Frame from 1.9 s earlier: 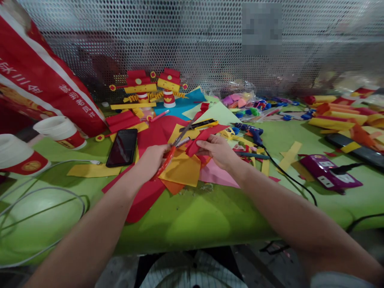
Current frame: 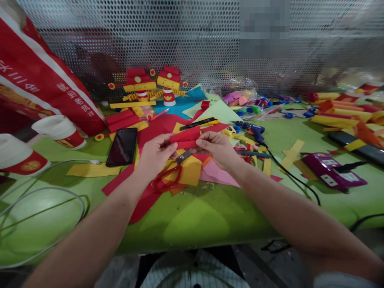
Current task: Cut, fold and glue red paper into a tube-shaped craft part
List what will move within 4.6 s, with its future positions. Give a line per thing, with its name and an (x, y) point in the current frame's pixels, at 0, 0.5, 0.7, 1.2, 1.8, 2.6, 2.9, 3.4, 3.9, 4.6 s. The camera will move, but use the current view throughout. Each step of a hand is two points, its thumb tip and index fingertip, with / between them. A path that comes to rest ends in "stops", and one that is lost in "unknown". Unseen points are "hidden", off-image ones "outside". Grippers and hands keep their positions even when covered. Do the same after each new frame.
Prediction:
red paper piece: (185, 138) (190, 143) (190, 143) (185, 142) (183, 138) (169, 127) (172, 130) (172, 131) (171, 132) (185, 135)
blue hot glue gun: (254, 131) (254, 131) (254, 131) (254, 131) (254, 131) (254, 131) (258, 132) (259, 131) (278, 89) (220, 119)
left hand: (178, 146)/(180, 139) (175, 148)/(180, 146) (172, 149)/(179, 149) (169, 139)/(167, 146) (181, 147)/(179, 151) (165, 133)/(164, 138) (170, 139)/(170, 138) (169, 137)/(168, 139) (171, 139)/(169, 138) (183, 140)/(180, 147)
right hand: (196, 140)/(200, 141) (196, 140)/(196, 142) (200, 131)/(198, 142) (194, 138)/(199, 141) (193, 146)/(192, 142) (250, 117)/(250, 118) (257, 132)/(261, 138) (256, 131)/(264, 134) (272, 99)/(267, 110) (201, 137)/(206, 135)

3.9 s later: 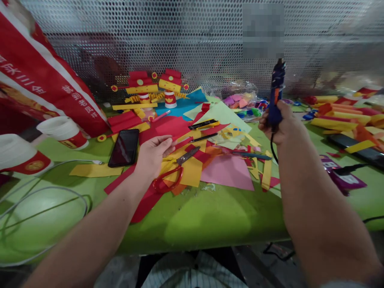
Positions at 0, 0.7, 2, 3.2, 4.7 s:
red paper piece: (173, 133) (187, 137) (166, 130) (166, 128) (163, 126)
blue hot glue gun: (277, 92) (222, 121) (200, 142) (203, 140) (212, 130)
left hand: (172, 140)/(171, 139) (184, 142)/(181, 148) (172, 139)/(171, 141) (172, 138)/(170, 139) (167, 135)/(167, 138)
right hand: (271, 102)/(266, 112) (202, 139)/(206, 137) (189, 152)/(196, 152) (190, 152)/(196, 147) (198, 140)/(205, 140)

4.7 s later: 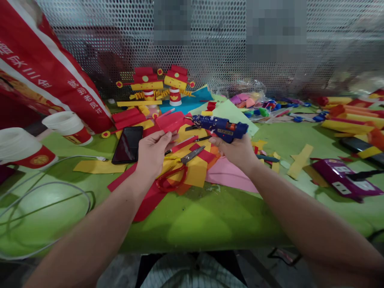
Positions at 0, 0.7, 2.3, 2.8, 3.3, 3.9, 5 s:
red paper piece: (170, 123) (171, 122) (182, 127) (191, 133) (206, 143) (206, 146) (198, 154)
blue hot glue gun: (223, 128) (229, 124) (282, 105) (275, 120) (268, 137) stops
left hand: (173, 133)/(173, 136) (174, 133)/(174, 135) (179, 136)/(177, 137) (189, 144)/(187, 146) (199, 153)/(197, 155) (200, 154)/(198, 157) (191, 154)/(193, 159)
right hand: (205, 139)/(212, 139) (210, 132)/(219, 136) (264, 103)/(263, 113) unknown

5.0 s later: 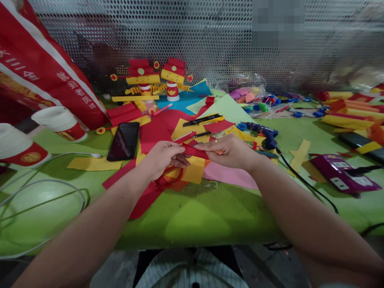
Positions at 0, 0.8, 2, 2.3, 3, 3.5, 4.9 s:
red paper piece: (194, 150) (193, 153) (187, 153) (187, 152) (192, 132) stops
left hand: (187, 151)/(190, 155) (187, 156)/(189, 161) (189, 148)/(190, 155) (190, 145)/(192, 153) (181, 130)/(180, 140) (179, 132)/(182, 136) (179, 132)/(178, 138)
right hand: (208, 152)/(193, 151) (200, 152)/(190, 149) (199, 158)/(187, 148) (197, 154)/(187, 146) (207, 134)/(206, 135) (203, 134)/(208, 137) (200, 132)/(205, 138)

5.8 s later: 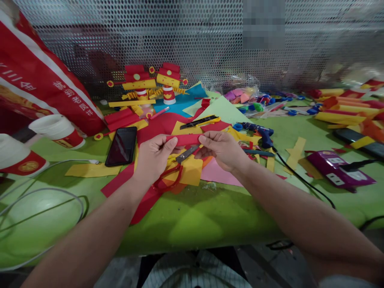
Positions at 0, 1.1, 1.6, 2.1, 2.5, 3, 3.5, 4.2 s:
red paper piece: (185, 140) (184, 144) (190, 138) (185, 142) (185, 147) (189, 145) (191, 149) (188, 152)
left hand: (179, 140)/(179, 144) (187, 146)/(188, 144) (174, 134)/(171, 143) (168, 143)/(177, 139) (171, 147)/(180, 142) (182, 146)/(179, 143) (184, 150)/(182, 145) (174, 153)/(181, 141)
right hand: (195, 137)/(198, 144) (190, 146)/(191, 147) (197, 140)/(204, 143) (201, 145)/(195, 153) (203, 145)/(197, 156) (204, 138)/(200, 135) (204, 148)/(195, 142) (194, 155)/(191, 147)

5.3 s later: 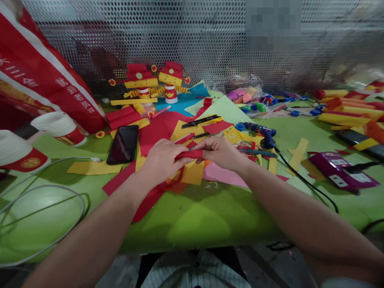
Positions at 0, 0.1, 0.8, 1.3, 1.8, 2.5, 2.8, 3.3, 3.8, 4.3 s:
red paper piece: (191, 154) (191, 154) (192, 144) (190, 140) (186, 136) (187, 136) (188, 140) (188, 140) (170, 129) (125, 121)
left hand: (193, 160)/(187, 155) (192, 158)/(185, 157) (182, 140)/(177, 141) (183, 141)/(180, 148) (181, 139)/(178, 146) (183, 140)/(183, 145) (191, 152)/(191, 151) (185, 141)/(183, 147) (163, 131)/(158, 135) (145, 127)/(140, 130)
right hand: (191, 156)/(190, 155) (191, 156)/(189, 156) (198, 145)/(195, 144) (199, 142)/(196, 139) (201, 136)/(201, 138) (203, 135)/(201, 138) (200, 143)/(195, 143) (203, 134)/(202, 139) (208, 132)/(210, 131) (203, 135)/(205, 134)

